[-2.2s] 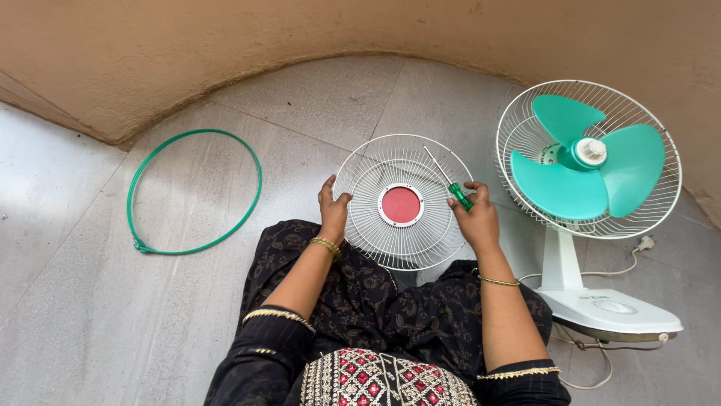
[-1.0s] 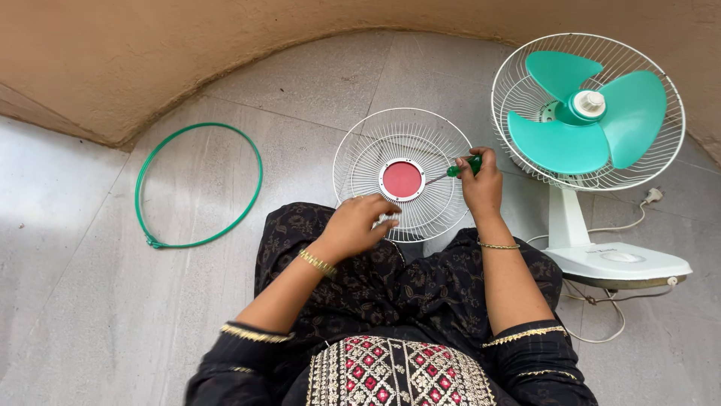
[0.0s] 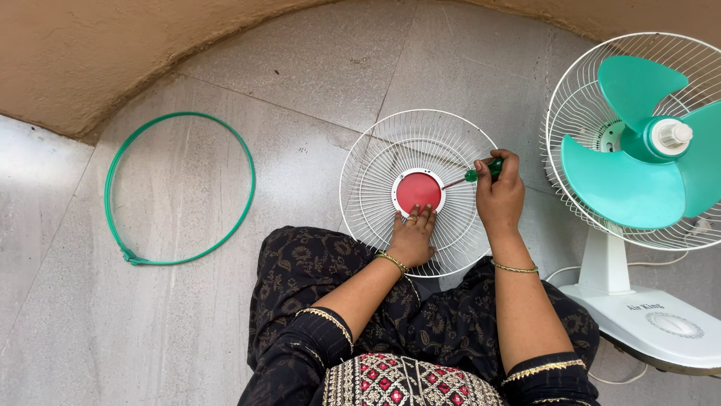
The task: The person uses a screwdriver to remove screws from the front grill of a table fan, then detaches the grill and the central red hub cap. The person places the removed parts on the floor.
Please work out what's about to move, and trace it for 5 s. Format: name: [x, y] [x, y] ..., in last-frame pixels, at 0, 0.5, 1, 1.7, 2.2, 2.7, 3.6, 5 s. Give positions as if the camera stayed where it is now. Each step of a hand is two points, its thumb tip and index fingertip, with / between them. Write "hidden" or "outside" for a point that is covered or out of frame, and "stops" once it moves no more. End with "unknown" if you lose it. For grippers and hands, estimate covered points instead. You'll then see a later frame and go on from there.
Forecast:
small metal screw: [442, 188] [443, 188] [443, 189] [441, 188] [441, 188] [442, 188] [442, 188] [415, 165]
left hand: [434, 251]/[434, 210] [434, 249]/[434, 210] [434, 250]/[434, 209] [435, 249]/[434, 210] [436, 249]/[433, 210] [436, 249]/[433, 211] [436, 244]/[431, 211] [416, 173]/[415, 163]
right hand: [475, 162]/[494, 156] [477, 161]/[496, 156] [465, 178]/[469, 171] [460, 172]/[467, 150] [483, 166]/[475, 152] [475, 162]/[493, 158] [472, 169]/[484, 164] [521, 165]/[528, 156]

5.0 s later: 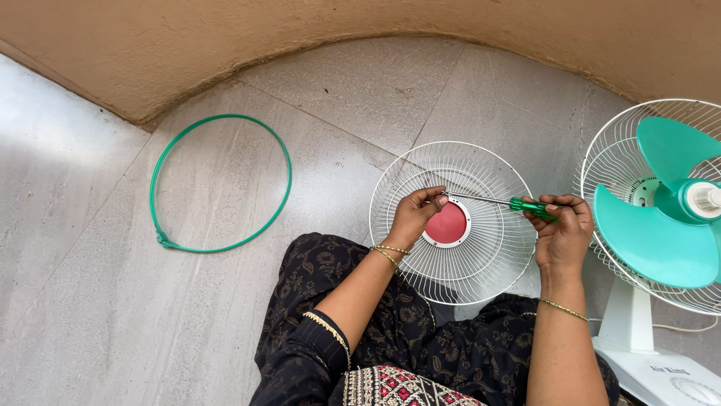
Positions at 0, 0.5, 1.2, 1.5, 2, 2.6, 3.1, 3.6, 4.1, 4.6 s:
green-handled screwdriver: [513, 203] [508, 203] [501, 189] [503, 188] [506, 191] [516, 199] [543, 208] [513, 208] [490, 213] [488, 207]
small metal screw: [446, 193] [412, 168] [357, 146] [337, 138] [344, 153] [355, 175] stops
left hand: [446, 201]/[445, 191] [410, 175]/[412, 167] [339, 158]/[337, 154] [339, 158]/[338, 153] [341, 150]/[336, 141] unknown
right hand: [551, 208]/[560, 200] [544, 206]/[554, 200] [535, 196]/[544, 185] [538, 194]/[547, 185] [536, 188]/[547, 183] [544, 196]/[555, 192] [573, 205]/[584, 203] [532, 205]/[546, 195] [499, 204]/[516, 196] [499, 195]/[515, 190]

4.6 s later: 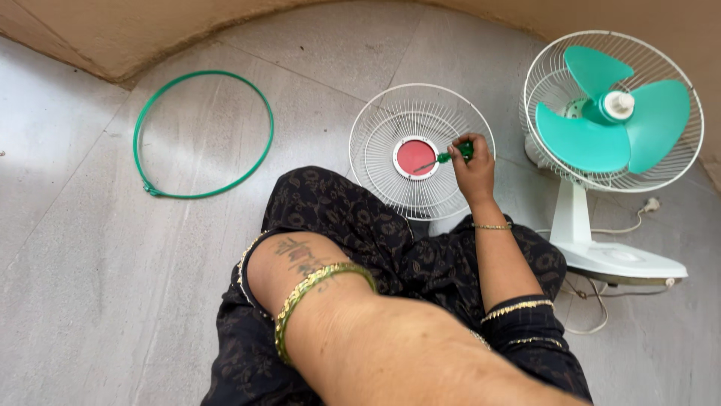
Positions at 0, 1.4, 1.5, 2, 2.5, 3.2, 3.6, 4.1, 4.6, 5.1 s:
green-handled screwdriver: [443, 158] [432, 176] [432, 176] [431, 177] [436, 174] [430, 179] [436, 172] [467, 154] stops
white wire front grill with red hub cap: [416, 158] [422, 179] [420, 179] [421, 179] [419, 181] [420, 179] stops
small metal screw: hidden [416, 184] [416, 182] [415, 180] [414, 181] [414, 186] [411, 181] [404, 149] stops
left hand: [493, 348]/[514, 357] [398, 219]/[408, 196] [400, 221]/[410, 198] [407, 224]/[410, 200] [399, 210]/[398, 196] [399, 210]/[397, 199] [398, 198]/[397, 188] [392, 149]/[400, 153] [400, 151]/[403, 154] [404, 155]/[404, 155]
right hand: [450, 146]/[463, 141] [431, 175]/[440, 164] [431, 176]/[439, 165] [430, 176]/[439, 165] [436, 171]/[447, 163] [428, 175]/[437, 165] [439, 168]/[449, 160] [503, 144]/[503, 146] stops

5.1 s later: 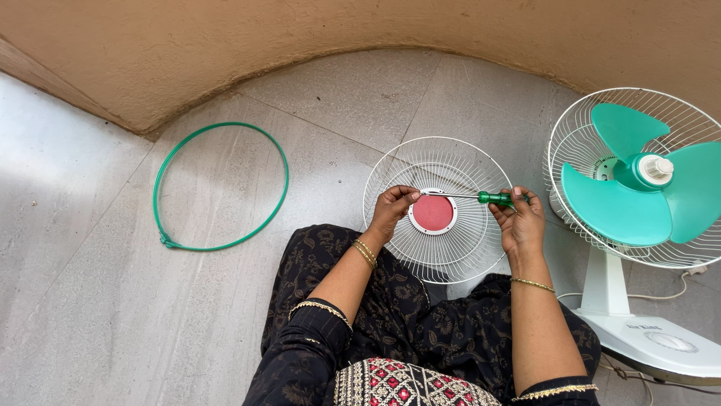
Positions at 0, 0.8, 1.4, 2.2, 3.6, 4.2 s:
green-handled screwdriver: [481, 197] [482, 198] [483, 195] [482, 194] [455, 202] [451, 206]
small metal screw: [420, 193] [421, 194] [376, 158] hidden [340, 186] [340, 186]
left hand: [418, 195]/[418, 195] [418, 194]/[418, 197] [375, 160]/[374, 160] [331, 180]/[328, 179] [391, 189]/[390, 183] [418, 210]/[418, 203]
right hand: [515, 188]/[516, 189] [516, 188]/[518, 190] [518, 189]/[522, 190] [512, 191]/[522, 190] [457, 200]/[466, 193] [446, 205]/[455, 189]

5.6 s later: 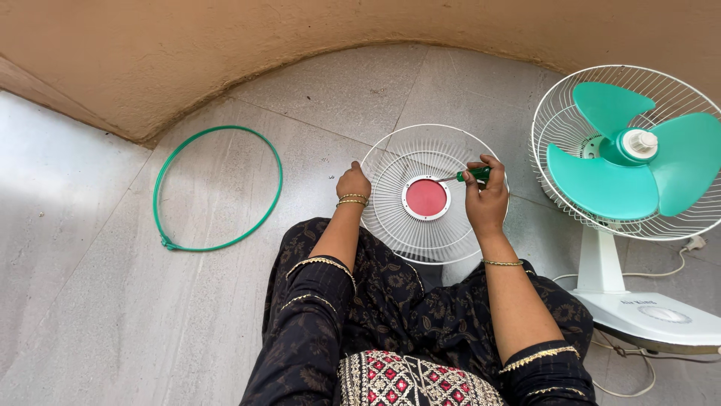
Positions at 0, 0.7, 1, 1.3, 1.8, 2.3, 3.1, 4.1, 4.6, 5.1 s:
green-handled screwdriver: [462, 176] [456, 183] [454, 189] [456, 200] [453, 210] [449, 209] [456, 211] [444, 217] [434, 222] [435, 218]
white wire front grill with red hub cap: [426, 197] [436, 179] [435, 195] [434, 200] [432, 208] [430, 204] [431, 201] [433, 199] stops
left hand: [359, 175]/[354, 169] [424, 230]/[414, 220] [446, 272]/[445, 256] [423, 250]/[422, 236] [420, 240]/[417, 231] [418, 256]/[427, 224] [423, 256]/[425, 225] [420, 254]/[423, 223] [427, 233]/[421, 227] [434, 228]/[429, 226]
right hand: [464, 173]/[481, 158] [457, 179]/[472, 163] [452, 184]/[469, 168] [453, 194]/[473, 177] [454, 203]/[467, 186] [444, 203]/[455, 189] [458, 202]/[475, 200] [447, 225]/[444, 221] [426, 227]/[431, 220] [436, 209]/[448, 206]

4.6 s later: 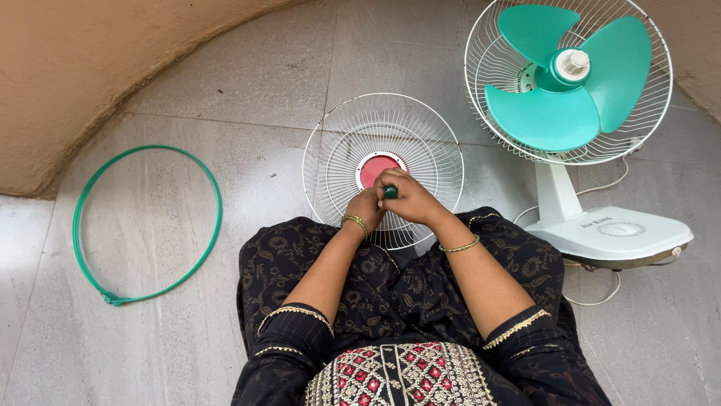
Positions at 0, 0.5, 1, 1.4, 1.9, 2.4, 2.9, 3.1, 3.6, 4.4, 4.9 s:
green-handled screwdriver: [390, 193] [389, 189] [395, 187] [396, 186] [400, 183] [396, 179] [383, 172] [358, 159] [336, 156] [342, 155] [351, 156]
small metal screw: hidden hidden hidden hidden hidden hidden [391, 201] [397, 183] [391, 168] [398, 167] [405, 165]
left hand: [388, 203]/[382, 199] [393, 198]/[389, 196] [394, 195]/[391, 178] [401, 198]/[395, 181] [403, 196]/[392, 177] [400, 192]/[394, 180] [390, 180]/[382, 170] [361, 161]/[358, 155] [329, 156]/[332, 154] [340, 158]/[339, 156] [350, 158]/[348, 155]
right hand: [380, 205]/[383, 196] [384, 184]/[395, 178] [389, 186]/[386, 177] [395, 177]/[390, 168] [395, 175]/[402, 161] [393, 176]/[396, 152] [414, 155]/[413, 151] [425, 149]/[416, 153] [399, 171]/[395, 165] [402, 168]/[399, 170] [407, 165]/[404, 171]

